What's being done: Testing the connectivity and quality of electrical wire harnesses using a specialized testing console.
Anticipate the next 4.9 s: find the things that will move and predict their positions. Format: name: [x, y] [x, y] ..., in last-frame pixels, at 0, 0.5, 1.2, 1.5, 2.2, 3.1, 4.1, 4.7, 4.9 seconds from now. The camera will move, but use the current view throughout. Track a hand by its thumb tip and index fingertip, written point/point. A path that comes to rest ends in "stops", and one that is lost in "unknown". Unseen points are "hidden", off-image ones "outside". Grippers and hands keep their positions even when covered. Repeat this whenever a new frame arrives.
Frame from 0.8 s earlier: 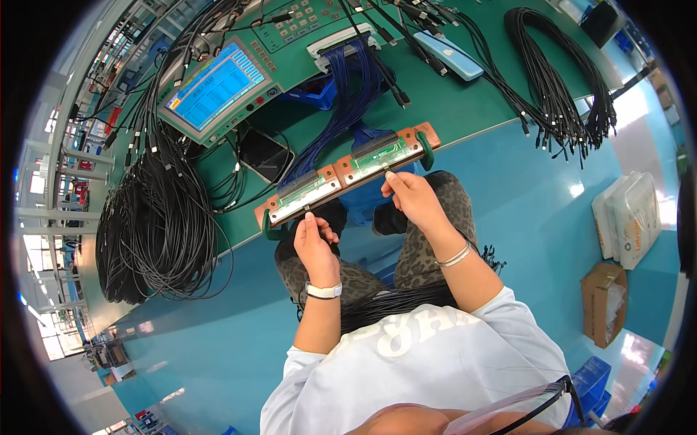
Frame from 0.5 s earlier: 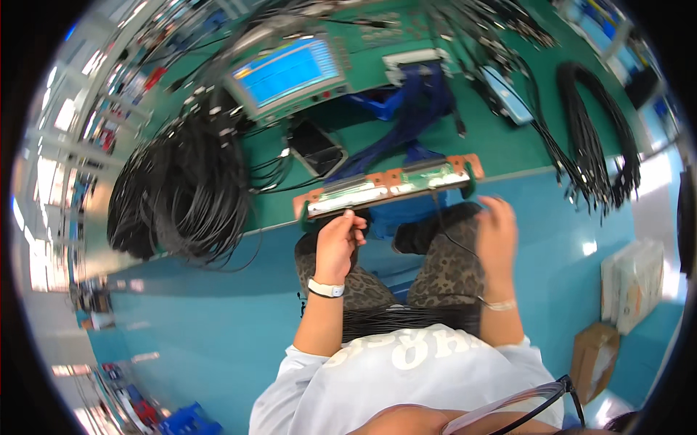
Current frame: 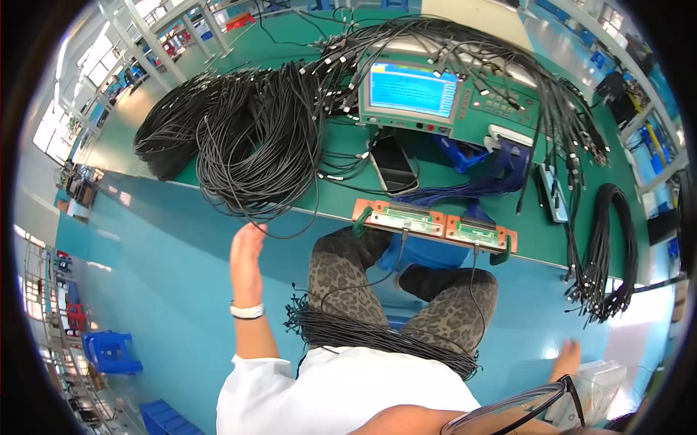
black cable with connectors: [365, 285] [365, 285] [365, 285] [365, 285] [452, 285] hidden hidden hidden hidden
black cable with connectors: [285, 237] [387, 270] [402, 321] [400, 327] [398, 291] [404, 293] [399, 291] [391, 297] [391, 297]
left hand: [243, 237]/[249, 229] [347, 341]/[353, 354] [173, 242]/[183, 247] [176, 263]/[184, 261] [394, 231]/[397, 245] [393, 242]/[393, 260] [393, 236]/[398, 250] [277, 210]/[278, 236] [290, 198]/[293, 223]
right hand: [563, 339]/[567, 336] [451, 258]/[397, 267] [596, 351]/[595, 346] [581, 347]/[581, 338] [483, 246]/[472, 247] [470, 251]/[459, 257] [505, 291]/[496, 291] [522, 314]/[523, 307] [424, 312]/[418, 298]

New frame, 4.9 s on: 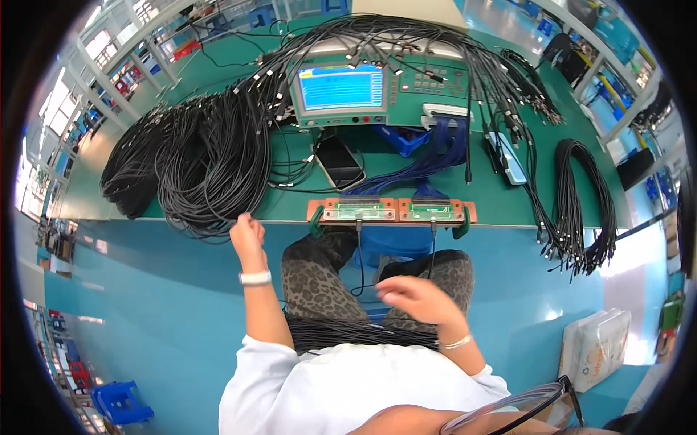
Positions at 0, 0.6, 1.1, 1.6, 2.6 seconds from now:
black cable with connectors: [227, 235] [384, 330] [379, 325] [371, 323] [376, 283]
left hand: [246, 211]/[254, 235] [136, 282]/[135, 276] [166, 273]/[169, 267] [318, 234]/[328, 247] [354, 233]/[364, 247]
right hand: [392, 296]/[384, 284] [607, 306]/[597, 316] [580, 307]/[574, 299] [440, 221]/[429, 227] [432, 230]/[422, 239]

